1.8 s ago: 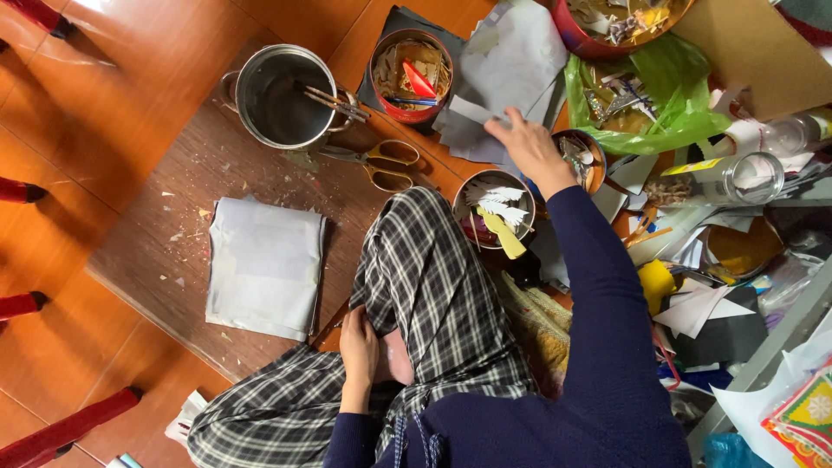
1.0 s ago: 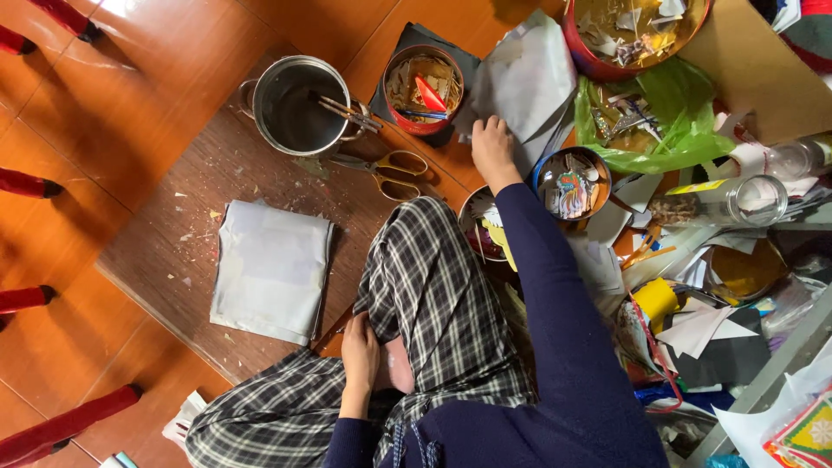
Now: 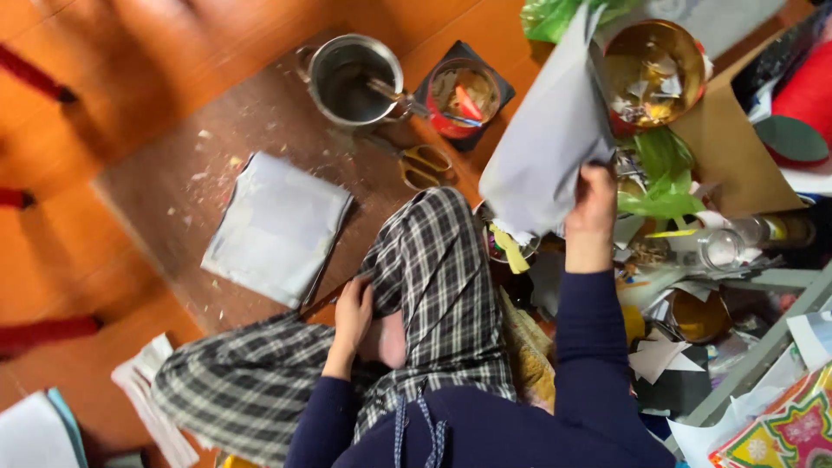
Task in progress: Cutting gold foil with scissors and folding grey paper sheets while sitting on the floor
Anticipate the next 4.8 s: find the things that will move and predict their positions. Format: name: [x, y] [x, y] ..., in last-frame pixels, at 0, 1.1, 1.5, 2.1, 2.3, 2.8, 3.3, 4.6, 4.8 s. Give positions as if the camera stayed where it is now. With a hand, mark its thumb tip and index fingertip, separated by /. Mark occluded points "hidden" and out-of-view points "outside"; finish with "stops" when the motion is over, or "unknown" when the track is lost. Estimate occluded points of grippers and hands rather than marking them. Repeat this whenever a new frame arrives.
loose stack of grey paper sheets: [549, 140] [406, 287] [410, 285] [415, 284] [414, 289] [417, 288] [410, 285] [396, 295] [397, 297]
grey paper sheet with dark edge: hidden hidden hidden hidden hidden hidden hidden [421, 263] [443, 258]
left hand: [370, 285]/[372, 279] [355, 276]/[383, 277] [355, 275]/[384, 279] [371, 279]/[363, 264] [357, 288]/[333, 265] [374, 285]/[380, 283] [372, 288]/[380, 287] [370, 287]/[335, 274] [372, 278]/[353, 269]
right hand: [586, 160]/[590, 136] [387, 346]/[385, 319] [387, 338]/[391, 328] [409, 302]/[416, 303] [409, 301]/[419, 300] [388, 335]/[396, 322] [387, 335]/[391, 314] [425, 294]/[417, 294] [474, 276]/[468, 280]

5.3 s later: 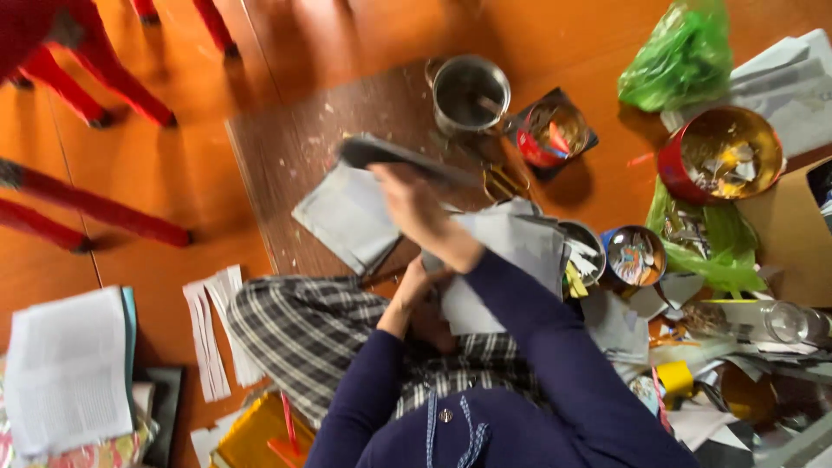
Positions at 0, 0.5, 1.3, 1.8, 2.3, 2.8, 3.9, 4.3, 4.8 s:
loose stack of grey paper sheets: [510, 266] [493, 261] [488, 262] [496, 263] [488, 265] [486, 257] stops
grey paper sheet with dark edge: [403, 159] [288, 220] [294, 217] stops
left hand: [456, 272]/[444, 256] [448, 248]/[441, 243] [448, 252]/[444, 254] [453, 253]/[445, 251] [457, 251]/[450, 248] [464, 263]/[453, 252] [440, 241]/[446, 251] [453, 253]/[449, 251] [455, 256]/[451, 250]
right hand: [383, 183]/[368, 167] [314, 239]/[300, 218] [470, 212]/[467, 208] [506, 220]/[495, 222] [462, 221]/[461, 214] [512, 235]/[508, 230] [484, 207]/[481, 199] [474, 213]/[463, 206] [467, 218]/[464, 216]

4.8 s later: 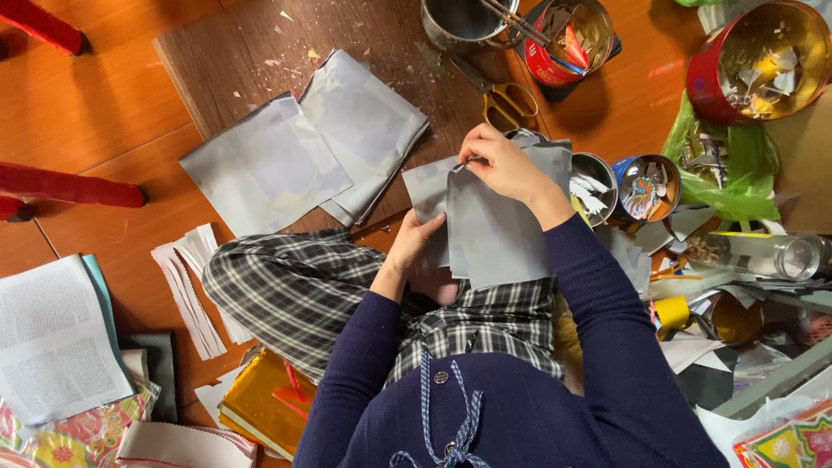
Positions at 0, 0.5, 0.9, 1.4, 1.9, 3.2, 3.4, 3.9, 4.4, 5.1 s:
loose stack of grey paper sheets: [491, 214] [486, 209] [480, 212] [447, 216] [359, 120] [324, 119] [375, 90] [664, 78] [630, 98] [597, 113]
neat stack of grey paper sheets: [365, 127] [365, 127] [365, 127] [365, 127] [365, 127] [353, 128] [430, 101] [712, 83] [665, 95] [652, 102]
left hand: [453, 214]/[448, 206] [408, 179]/[436, 189] [437, 208]/[440, 204] [362, 184]/[375, 175] [263, 166]/[265, 169] [310, 189]/[298, 157] [314, 186]/[304, 161] [326, 184]/[308, 162] [330, 195]/[309, 170] [332, 197]/[311, 169]
right hand: [466, 167]/[463, 165] [426, 173]/[425, 169] [438, 171]/[430, 124] [453, 188]/[443, 183] [373, 147]/[378, 143] [383, 140]/[379, 162] [451, 108]/[441, 143] [709, 117]/[704, 122] [683, 108]/[681, 108] [743, 93]/[729, 98]

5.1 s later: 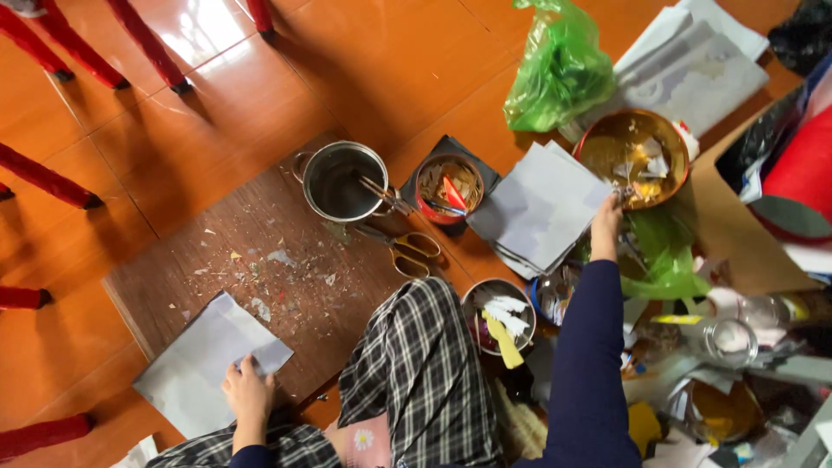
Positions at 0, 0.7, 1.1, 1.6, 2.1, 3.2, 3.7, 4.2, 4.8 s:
grey paper sheet with dark edge: [212, 361] [211, 365] [208, 358] [225, 349] [231, 350] [265, 356] [303, 347] [299, 341] [300, 334]
large red tin with gold interior: [632, 160] [588, 159] [543, 204] [537, 209] stops
left hand: [273, 374]/[249, 353] [267, 370]/[254, 352] [234, 372]/[219, 359] [158, 392]/[152, 392] [178, 394]/[170, 400] [211, 402]/[173, 381] [260, 417]/[279, 381] [260, 409]/[283, 381] [279, 381]/[280, 373]
right hand: [616, 192]/[612, 194] [602, 206]/[602, 216] [546, 237]/[564, 219] [299, 334]/[292, 321] [281, 359]/[266, 345] [292, 344]/[290, 324] [318, 341]/[312, 304] [329, 328]/[322, 318] [320, 298]/[338, 312]

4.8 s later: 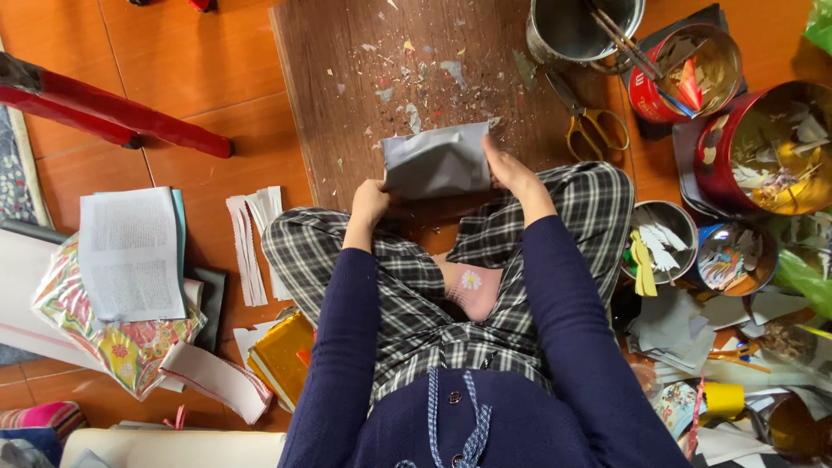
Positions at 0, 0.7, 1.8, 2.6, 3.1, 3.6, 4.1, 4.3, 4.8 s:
grey paper sheet with dark edge: [437, 162] [433, 146] [431, 143] [432, 142] [436, 144] [432, 153] [434, 148] [424, 165] [429, 146]
left hand: [397, 196]/[399, 190] [402, 191]/[401, 184] [386, 156]/[383, 163] [430, 163]/[414, 133] [426, 179]/[418, 139] [391, 192]/[402, 150] [393, 188]/[405, 148] [407, 157]/[391, 107] [413, 157]/[421, 157]
right hand: [486, 134]/[482, 159] [470, 173]/[474, 167] [473, 144]/[471, 125] [473, 143]/[470, 123] [423, 195]/[420, 176] [462, 192]/[477, 168] [474, 150]/[475, 152] [467, 155]/[464, 148] [446, 157]/[439, 150]

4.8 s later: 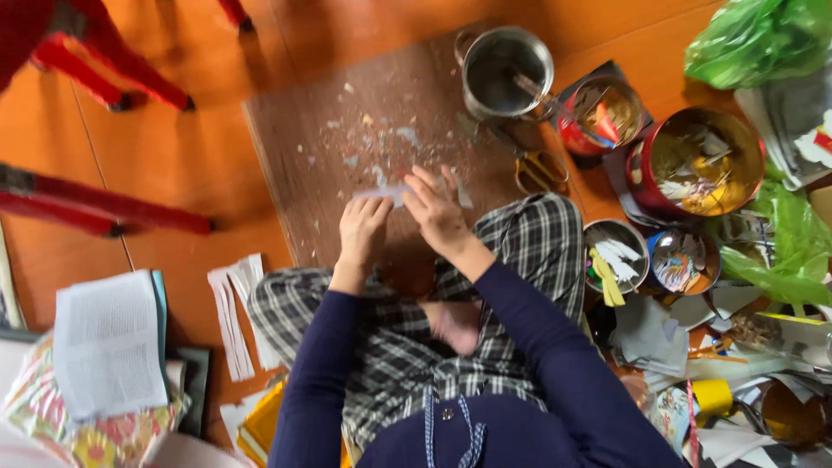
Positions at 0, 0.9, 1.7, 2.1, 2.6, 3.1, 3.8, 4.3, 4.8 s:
grey paper sheet with dark edge: [397, 195] [411, 208] [411, 203] [411, 201] [413, 200] [414, 200] [416, 199] [415, 205] [414, 208]
left hand: [383, 206]/[390, 206] [380, 230]/[381, 219] [376, 222]/[373, 224] [372, 220]/[360, 201] [408, 210]/[401, 186] [410, 211]/[401, 189] [401, 214]/[392, 190] [414, 214]/[398, 189] [405, 225]/[383, 192]
right hand: [413, 202]/[405, 196] [421, 219]/[422, 221] [447, 203]/[451, 201] [448, 201]/[453, 197] [448, 203]/[456, 197] [449, 199]/[457, 199] [388, 203]/[392, 183] [433, 181]/[433, 152] [433, 222]/[431, 209]

